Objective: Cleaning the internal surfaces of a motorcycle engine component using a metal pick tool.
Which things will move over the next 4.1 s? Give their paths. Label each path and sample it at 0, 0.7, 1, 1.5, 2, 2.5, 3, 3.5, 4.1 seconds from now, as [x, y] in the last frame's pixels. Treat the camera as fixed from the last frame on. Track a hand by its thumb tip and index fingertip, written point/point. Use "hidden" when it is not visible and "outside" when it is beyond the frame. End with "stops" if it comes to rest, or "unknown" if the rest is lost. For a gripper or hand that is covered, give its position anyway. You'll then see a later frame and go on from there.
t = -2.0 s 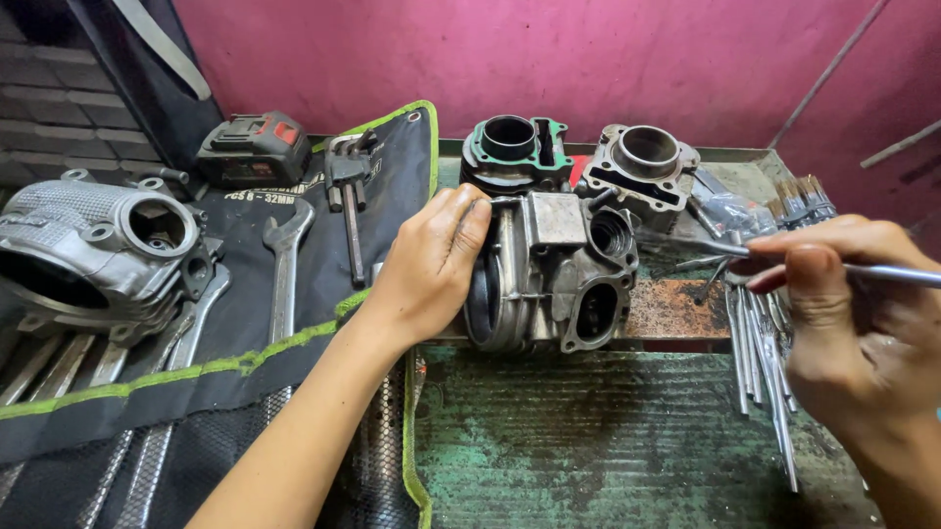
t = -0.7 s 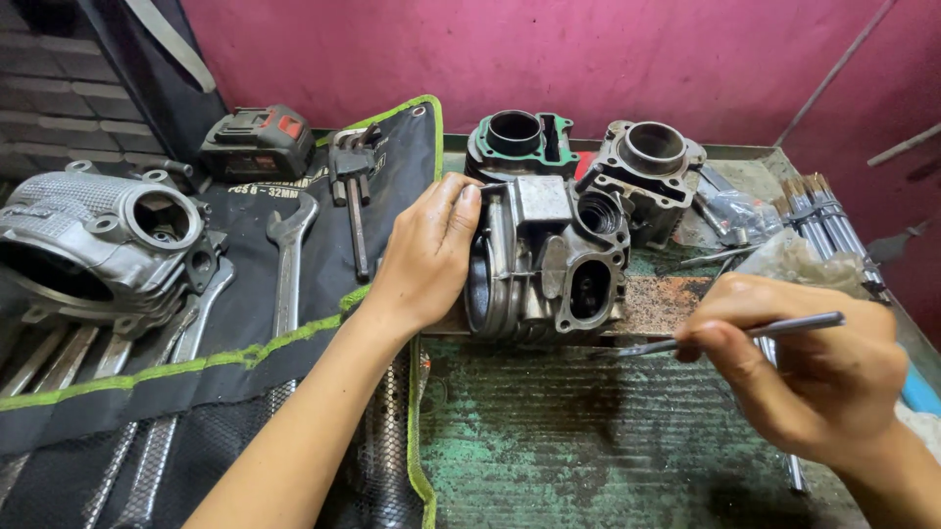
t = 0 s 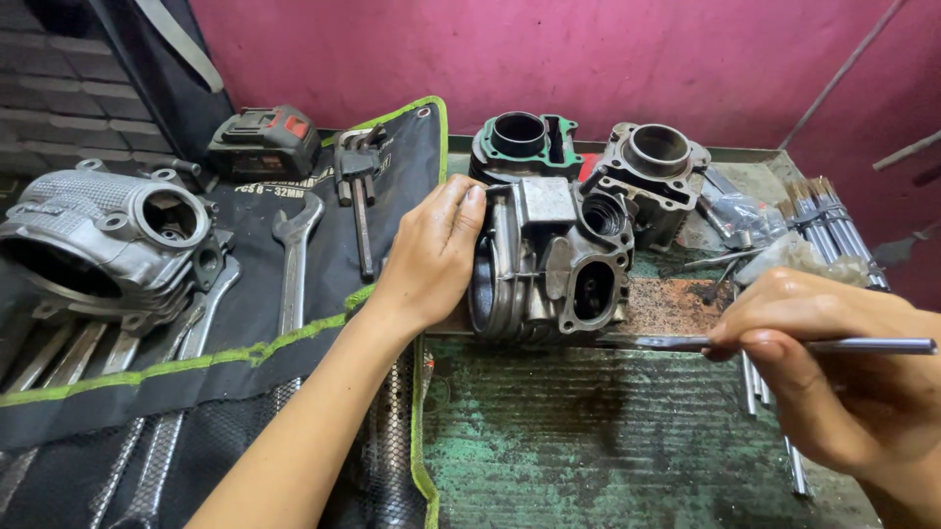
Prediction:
thin silver brush-tipped pick tool: [765, 344] [701, 358] [700, 366] [707, 364] [754, 368] [752, 357] [747, 364] [731, 367] [730, 328]
left hand: [479, 192]/[484, 215] [480, 191]/[481, 218] [480, 193]/[481, 220] [481, 192]/[473, 227] [480, 192]/[474, 227] [482, 194]/[473, 229] [481, 194]/[471, 229] [481, 194]/[473, 229] [492, 201]/[484, 230]
right hand: [759, 332]/[728, 338] [669, 360]/[661, 357] [669, 372]/[661, 371] [681, 367]/[674, 360] [748, 370]/[709, 357] [777, 374]/[721, 349] [756, 372]/[703, 359] [732, 383]/[689, 358] [729, 342]/[712, 310]

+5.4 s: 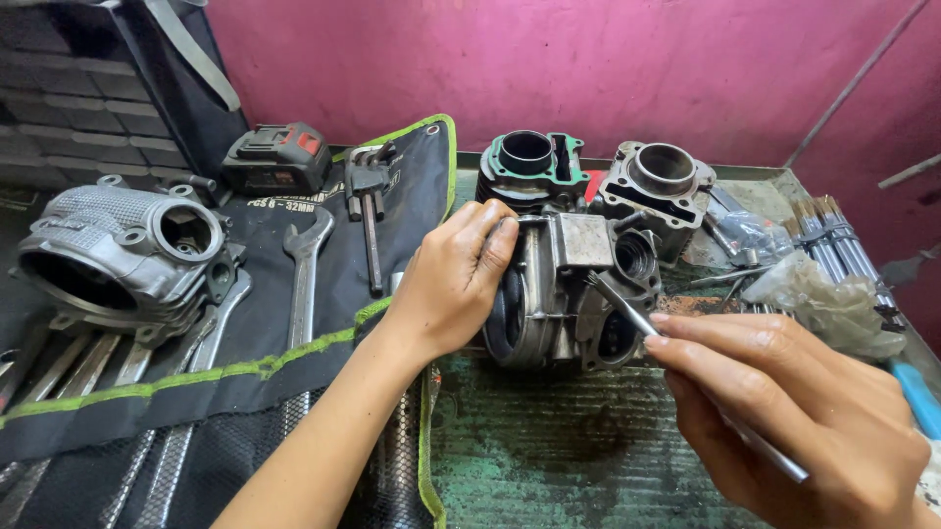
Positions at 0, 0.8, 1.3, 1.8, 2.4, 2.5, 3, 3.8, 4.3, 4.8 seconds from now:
thin silver brush-tipped pick tool: [694, 375] [672, 373] [675, 389] [666, 375] [687, 355] [712, 356] [747, 377] [692, 399] [748, 421] [698, 398]
right hand: [677, 373]/[650, 341] [652, 370]/[636, 336] [652, 392]/[632, 353] [644, 379]/[636, 336] [666, 351]/[650, 330] [699, 350]/[669, 333] [739, 383]/[717, 347] [657, 394]/[647, 361] [753, 453]/[702, 404] [684, 408]/[659, 371]

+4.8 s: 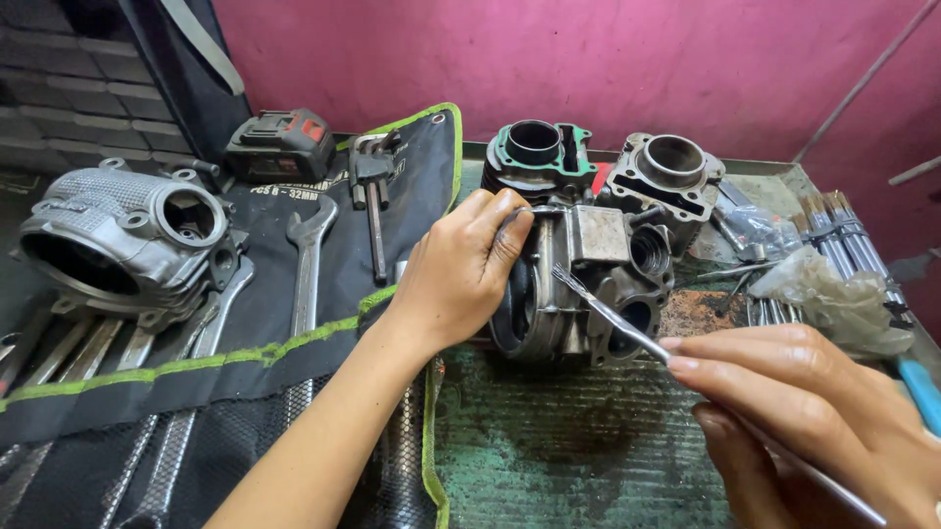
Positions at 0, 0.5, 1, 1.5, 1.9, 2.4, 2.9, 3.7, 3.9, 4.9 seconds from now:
grimy metal cylinder head: [578, 284] [580, 283] [580, 285] [581, 285] [594, 292] stops
thin silver brush-tipped pick tool: [713, 391] [705, 431] [727, 387] [721, 369] [695, 347] [725, 363] [751, 383] [770, 347] [763, 325] [771, 330]
left hand: [527, 219]/[526, 227] [529, 217]/[524, 230] [527, 221]/[526, 229] [535, 222]/[523, 224] [561, 236]/[537, 227] [562, 237]/[540, 226] [566, 240]/[545, 226] stops
right hand: [698, 401]/[673, 363] [707, 467]/[667, 409] [710, 398]/[690, 362] [713, 392]/[684, 338] [689, 365]/[663, 323] [719, 381]/[685, 334] [747, 393]/[703, 353] [836, 360]/[757, 347] [830, 346]/[764, 323] [846, 348]/[778, 331]

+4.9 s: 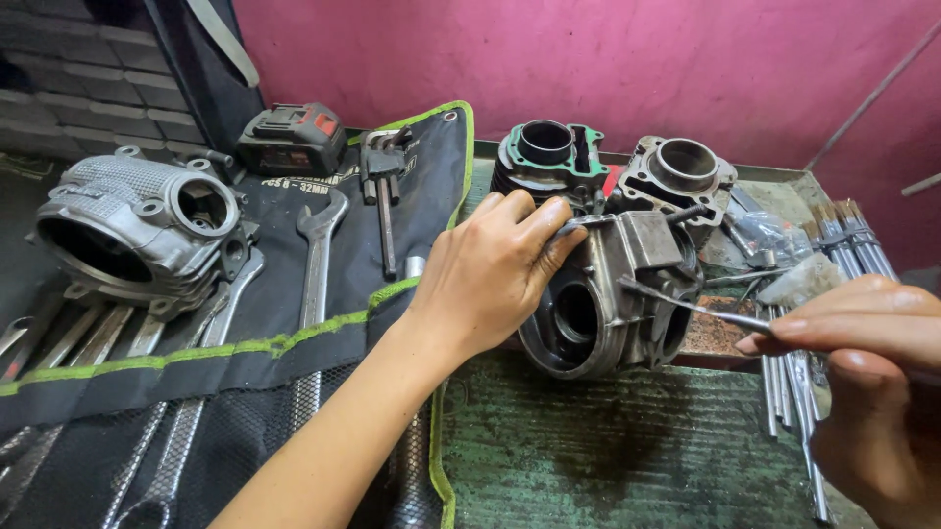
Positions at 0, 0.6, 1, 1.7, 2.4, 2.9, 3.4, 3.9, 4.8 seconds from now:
thin silver brush-tipped pick tool: [787, 332] [791, 283] [780, 306] [786, 294] [774, 326] [764, 340] [764, 340] [780, 368] [762, 359]
right hand: [864, 350]/[792, 333] [820, 307]/[782, 286] [797, 321]/[755, 296] [793, 316]/[762, 288] [866, 354]/[797, 330] [842, 363]/[771, 336] [804, 359]/[748, 339] [878, 373]/[788, 370] [805, 383]/[739, 356]

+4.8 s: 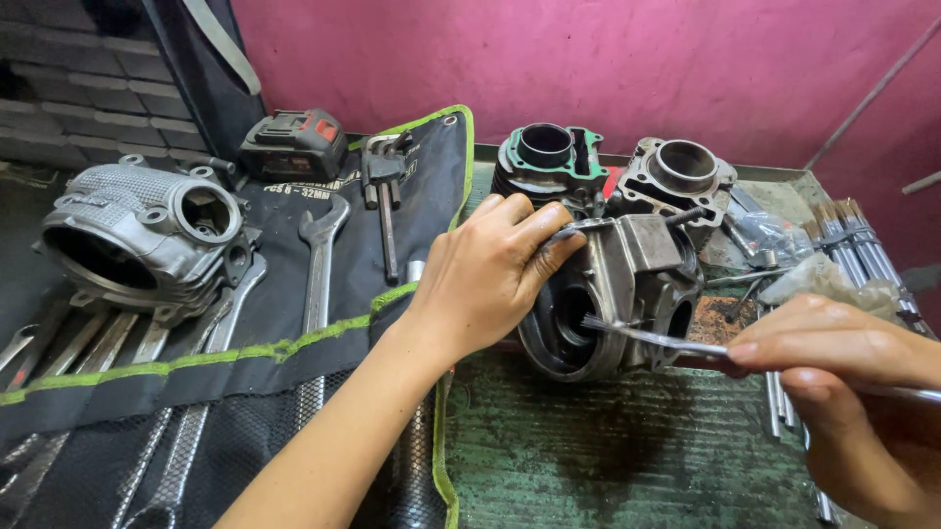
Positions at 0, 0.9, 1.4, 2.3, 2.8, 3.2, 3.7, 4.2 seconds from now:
thin silver brush-tipped pick tool: [762, 359] [794, 330] [775, 368] [595, 371] [573, 358] [571, 355] [592, 372] [585, 365]
right hand: [805, 382]/[738, 356] [885, 338]/[812, 331] [882, 391]/[795, 375] [602, 401]/[583, 373] [593, 393]/[560, 345] [592, 388]/[558, 344] [578, 394]/[578, 366] [565, 372]/[564, 343]

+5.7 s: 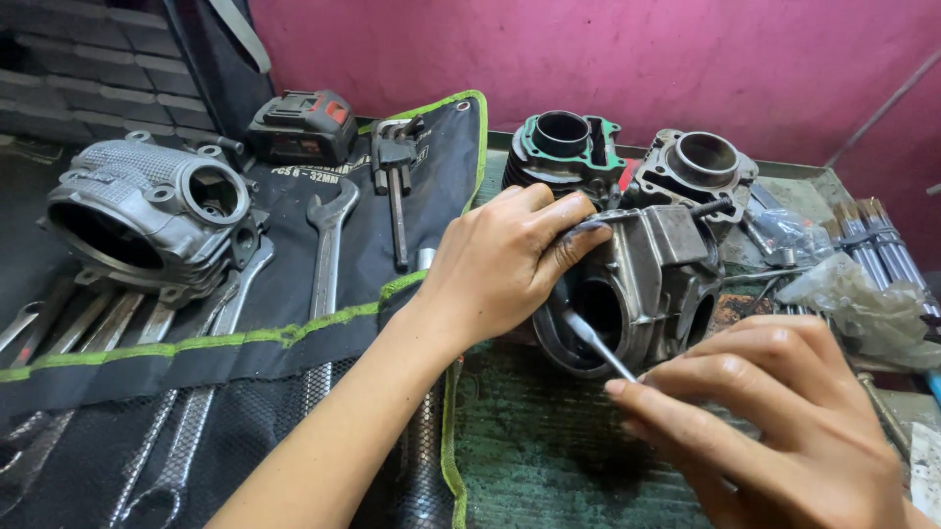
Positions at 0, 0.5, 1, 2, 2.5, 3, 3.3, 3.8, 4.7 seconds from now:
grimy metal cylinder head: [625, 289] [624, 288] [631, 285] [643, 281] [634, 276] [645, 286] [640, 282] [628, 279] [622, 280]
thin silver brush-tipped pick tool: [623, 373] [632, 346] [665, 350] [767, 362] [744, 358] [796, 351] [709, 385] [670, 381] [660, 379]
left hand: [605, 238]/[580, 226] [605, 235]/[577, 226] [621, 235]/[586, 220] [643, 218]/[576, 242] [618, 212]/[560, 244] [643, 236]/[578, 255] [630, 227]/[568, 247] [608, 220]/[554, 247] [600, 218]/[547, 246]
right hand: [638, 415]/[614, 383] [658, 384]/[622, 351] [679, 368]/[651, 348] [785, 400]/[757, 354] [737, 380]/[720, 350] [872, 381]/[820, 367] [700, 408]/[675, 382] [673, 413]/[652, 383] [667, 403]/[647, 374]

